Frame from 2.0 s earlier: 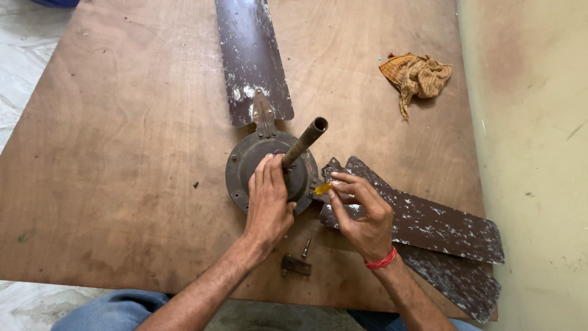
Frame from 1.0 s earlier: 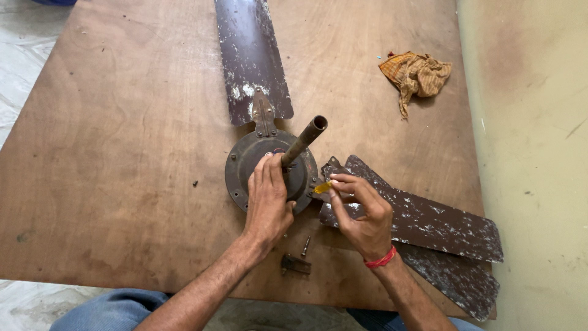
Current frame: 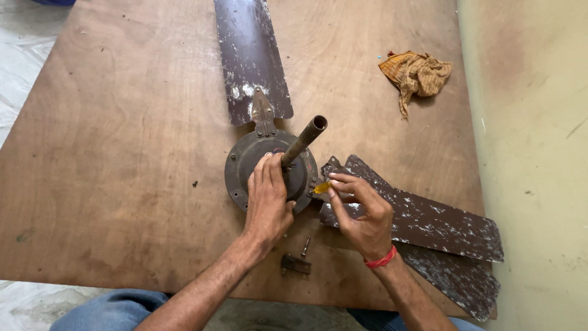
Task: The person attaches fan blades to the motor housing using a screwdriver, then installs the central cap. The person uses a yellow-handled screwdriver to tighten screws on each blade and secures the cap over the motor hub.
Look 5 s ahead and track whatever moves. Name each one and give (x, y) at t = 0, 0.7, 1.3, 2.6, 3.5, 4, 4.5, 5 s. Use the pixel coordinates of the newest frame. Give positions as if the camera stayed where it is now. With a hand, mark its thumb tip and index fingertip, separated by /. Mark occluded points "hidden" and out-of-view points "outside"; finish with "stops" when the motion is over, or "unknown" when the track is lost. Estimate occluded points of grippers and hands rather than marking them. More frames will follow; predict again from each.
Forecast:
left hand: (289, 202)/(280, 153) (288, 202)/(281, 153) (289, 203)/(280, 153) (289, 204)/(280, 152) (285, 189)/(278, 154) stops
right hand: (331, 191)/(332, 188) (332, 190)/(336, 187) (331, 191)/(336, 188) (330, 190)/(335, 185) (329, 189)/(336, 181) (327, 187)/(331, 180) (325, 190)/(326, 177) (322, 193)/(325, 180)

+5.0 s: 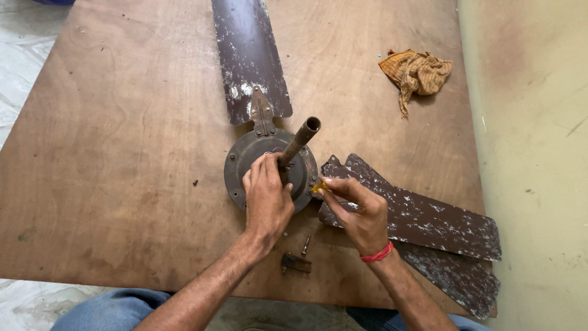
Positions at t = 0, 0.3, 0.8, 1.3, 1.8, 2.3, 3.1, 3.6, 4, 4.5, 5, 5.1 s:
yellow-handled screwdriver: (319, 187) (319, 186) (321, 187) (324, 188) hidden hidden (346, 243) (342, 241) stops
ceiling fan motor with downrod and two blades: (271, 171) (271, 171) (271, 171) (271, 171) (273, 178) (279, 182) (282, 185) (277, 190) (276, 188) (273, 185) stops
left hand: (286, 187)/(278, 154) (287, 187)/(278, 154) (287, 187)/(279, 155) (285, 179)/(280, 158) (280, 170)/(280, 154) (286, 182)/(286, 155) (295, 191)/(287, 168) (286, 191)/(266, 167) (299, 194)/(271, 169) (295, 187)/(261, 170) (290, 192)/(264, 154) (288, 195)/(265, 157)
right hand: (322, 192)/(325, 180) (323, 194)/(322, 175) (324, 192)/(326, 178) (326, 190)/(330, 176) (326, 251)/(318, 239) (330, 259)/(331, 238) (335, 252)/(342, 228) (333, 262)/(341, 234) (332, 263)/(337, 234) stops

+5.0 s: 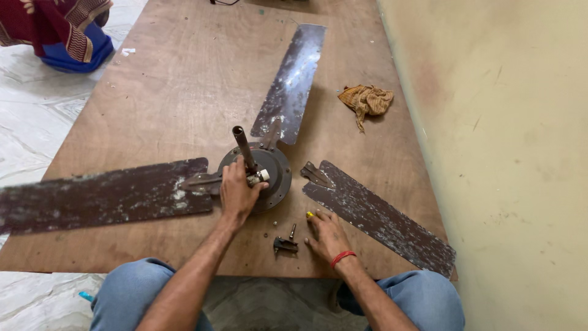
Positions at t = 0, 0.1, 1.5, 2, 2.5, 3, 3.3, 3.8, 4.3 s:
ceiling fan motor with downrod and two blades: (254, 178) (256, 178) (248, 171) (247, 169) stops
chipped brown fan blade: (379, 217) (379, 217) (379, 217) (354, 198) (350, 189) (345, 191) stops
left hand: (268, 185)/(246, 157) (267, 188)/(247, 159) (272, 206)/(252, 153) stops
right hand: (308, 241)/(309, 216) (308, 240)/(309, 216) (303, 196)/(308, 180) (298, 185)/(308, 167) (304, 176)/(312, 161) (285, 199)/(290, 181) (285, 196)/(290, 182) (307, 234)/(308, 233) (306, 220)/(303, 214)

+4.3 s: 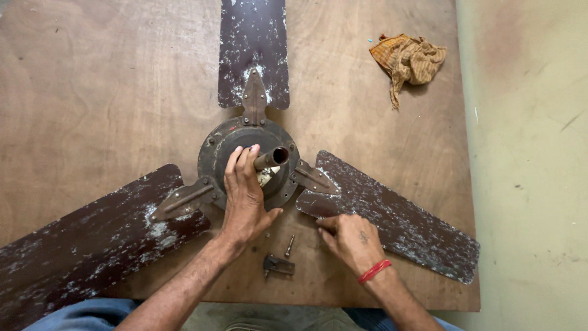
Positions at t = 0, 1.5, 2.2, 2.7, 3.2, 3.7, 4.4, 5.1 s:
yellow-handled screwdriver: hidden (332, 172) (338, 188) (311, 200) stops
chipped brown fan blade: (388, 217) (402, 210) (408, 228) (393, 234) (395, 237) (394, 238) (390, 244) (388, 244)
right hand: (323, 232)/(320, 221) (319, 179)/(332, 153) (321, 195)/(330, 175) (296, 205)/(308, 183) (297, 205)/(310, 185) (296, 206)/(306, 181) stops

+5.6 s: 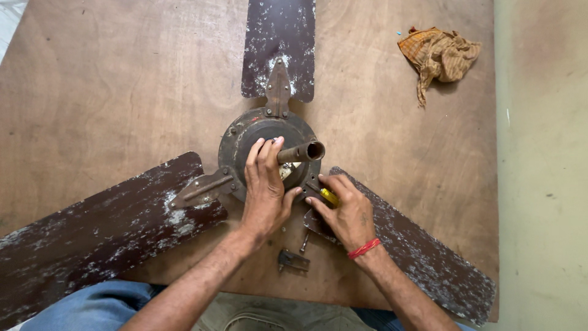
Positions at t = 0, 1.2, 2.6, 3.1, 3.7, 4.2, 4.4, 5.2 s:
right hand: (309, 200)/(321, 178) (307, 202)/(322, 175) (320, 183)/(323, 170) (318, 182)/(316, 172) stops

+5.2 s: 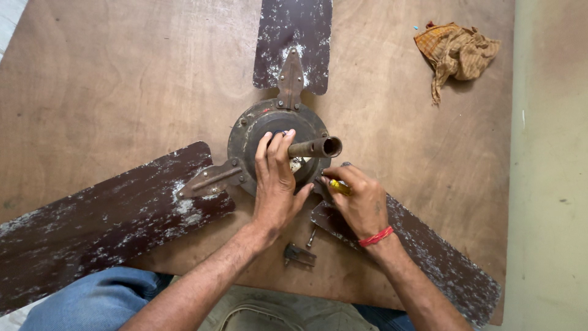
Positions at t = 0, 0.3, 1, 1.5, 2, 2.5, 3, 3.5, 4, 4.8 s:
yellow-handled screwdriver: (339, 186) (338, 187) (353, 176) (353, 178) (342, 177) (342, 176) (338, 176) (336, 174) (334, 174) (331, 175)
right hand: (326, 182)/(328, 173) (326, 181)/(327, 172) (344, 174)/(340, 156) (347, 181)/(352, 165) (346, 184)/(345, 164) (344, 182)/(344, 164) (335, 183)/(337, 156) (341, 181)/(353, 169) (342, 181)/(348, 176) (341, 183)/(346, 179)

